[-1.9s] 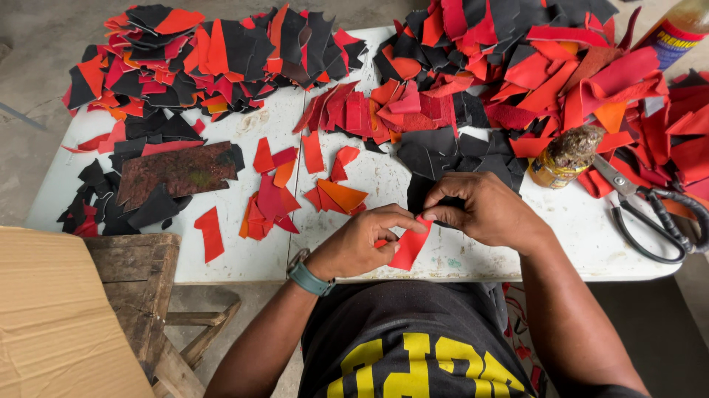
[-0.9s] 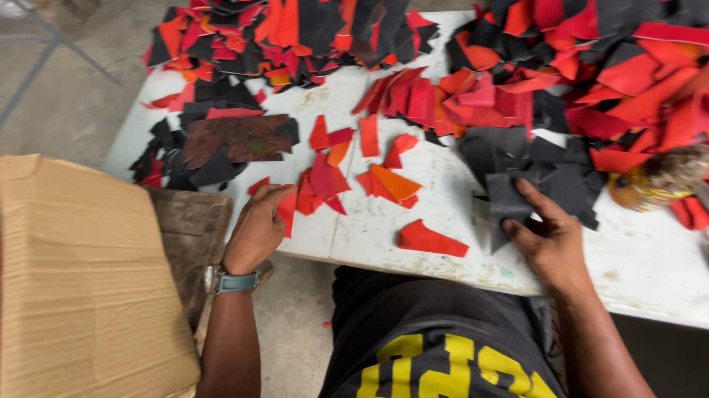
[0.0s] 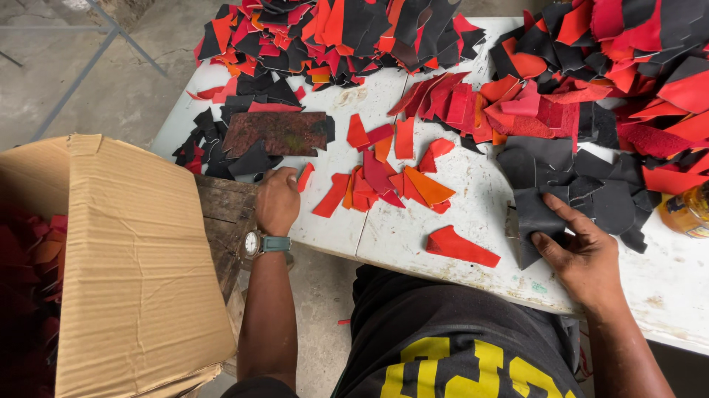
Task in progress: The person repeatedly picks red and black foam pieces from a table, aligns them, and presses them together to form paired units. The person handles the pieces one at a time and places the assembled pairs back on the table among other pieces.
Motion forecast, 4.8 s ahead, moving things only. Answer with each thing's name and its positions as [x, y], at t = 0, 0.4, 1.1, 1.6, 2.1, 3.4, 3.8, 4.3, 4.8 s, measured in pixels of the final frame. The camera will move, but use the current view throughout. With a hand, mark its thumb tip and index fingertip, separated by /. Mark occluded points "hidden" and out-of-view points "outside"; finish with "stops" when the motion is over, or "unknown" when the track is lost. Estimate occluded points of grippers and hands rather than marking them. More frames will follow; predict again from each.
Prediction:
small red foam piece: [305, 177] [291, 181] stops
black foam piece: [534, 221] [532, 222] [529, 223] [532, 220] [531, 221] [529, 223] [529, 222] [530, 221] [455, 212]
long pointed crimson foam piece: [391, 198] [391, 198] [391, 198] [391, 198] [391, 198] [391, 186] [352, 147] [390, 188] [486, 172]
wide crimson foam piece: [376, 174] [376, 179] [336, 160] [438, 209] stops
red-orange tapered foam piece: hidden hidden [382, 172] [382, 172] [382, 172] [382, 166] [345, 146] [386, 198] [436, 179]
left hand: [291, 178]/[293, 172] [383, 199]/[373, 169] [325, 156]/[329, 162] [434, 244]/[428, 214] [333, 184]/[331, 174] [385, 196]/[390, 187] [319, 130]/[329, 128] [374, 211]/[366, 178] [414, 212]/[402, 176]
right hand: [533, 239]/[545, 199] [532, 239]/[541, 201] [529, 239]/[537, 202] [532, 238]/[538, 202] [531, 239]/[538, 203] [527, 239]/[535, 203] [528, 240]/[535, 204] [528, 237]/[533, 205] [443, 211]/[440, 209]

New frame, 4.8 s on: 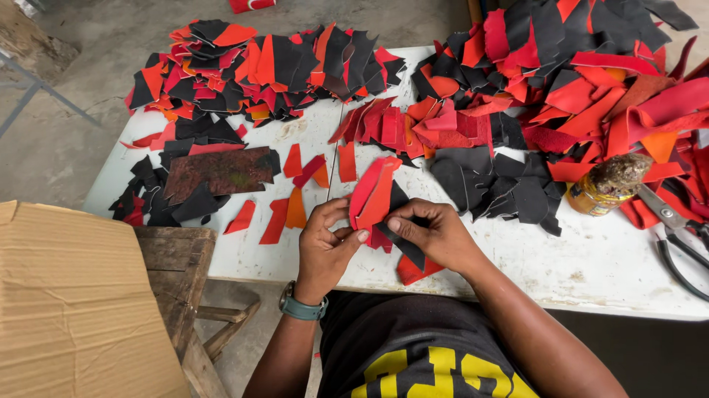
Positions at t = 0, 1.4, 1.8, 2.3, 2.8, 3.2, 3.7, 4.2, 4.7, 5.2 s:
black foam piece: [403, 224] [441, 217] [441, 217] [440, 223] [440, 222] [440, 223] [443, 219] [448, 213] [453, 215] [456, 221]
long pointed crimson foam piece: [362, 195] [408, 214] [409, 213] [412, 212] [412, 211] [410, 211] [413, 207] [415, 205] [420, 209] [421, 220]
red-orange tapered foam piece: [379, 197] [334, 223] stops
left hand: [364, 231]/[348, 198] [415, 248]/[415, 218] [415, 247]/[415, 211] [416, 248]/[418, 210] [418, 247]/[418, 210] [417, 247]/[417, 208] [419, 243]/[420, 205] [418, 234]/[419, 206] [421, 231]/[424, 213] [421, 219]/[417, 180]
right hand: [391, 226]/[389, 223] [442, 246]/[444, 201] [438, 249]/[436, 206] [439, 258]/[439, 205] [441, 257]/[440, 205] [441, 258]/[439, 206] [444, 257]/[443, 204] [434, 232]/[472, 167] [439, 229]/[476, 164] [439, 237]/[483, 160]

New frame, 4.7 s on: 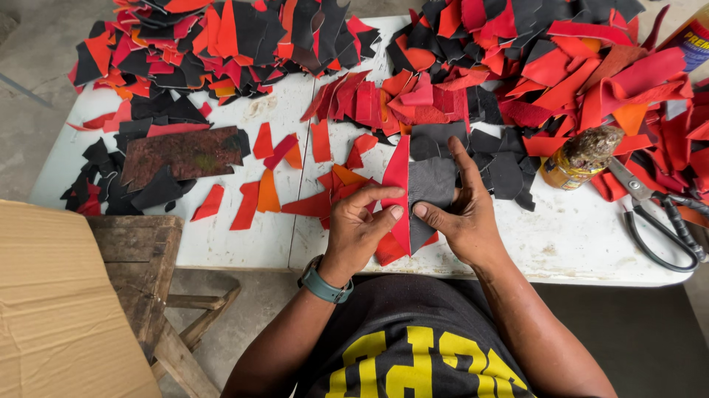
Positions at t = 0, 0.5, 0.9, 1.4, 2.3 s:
black foam piece: [430, 193] [433, 200] [435, 206] [428, 227] [430, 223]
long pointed crimson foam piece: [397, 188] [398, 200] [400, 214] [397, 225] [398, 224]
left hand: [399, 210]/[401, 192] [398, 198]/[392, 158] [406, 209]/[410, 182] [400, 212]/[403, 202] [401, 210]/[402, 185]
right hand: [415, 208]/[452, 140] [416, 216]/[459, 136] [418, 222]/[438, 146] [418, 222]/[418, 198] [416, 218]/[422, 196]

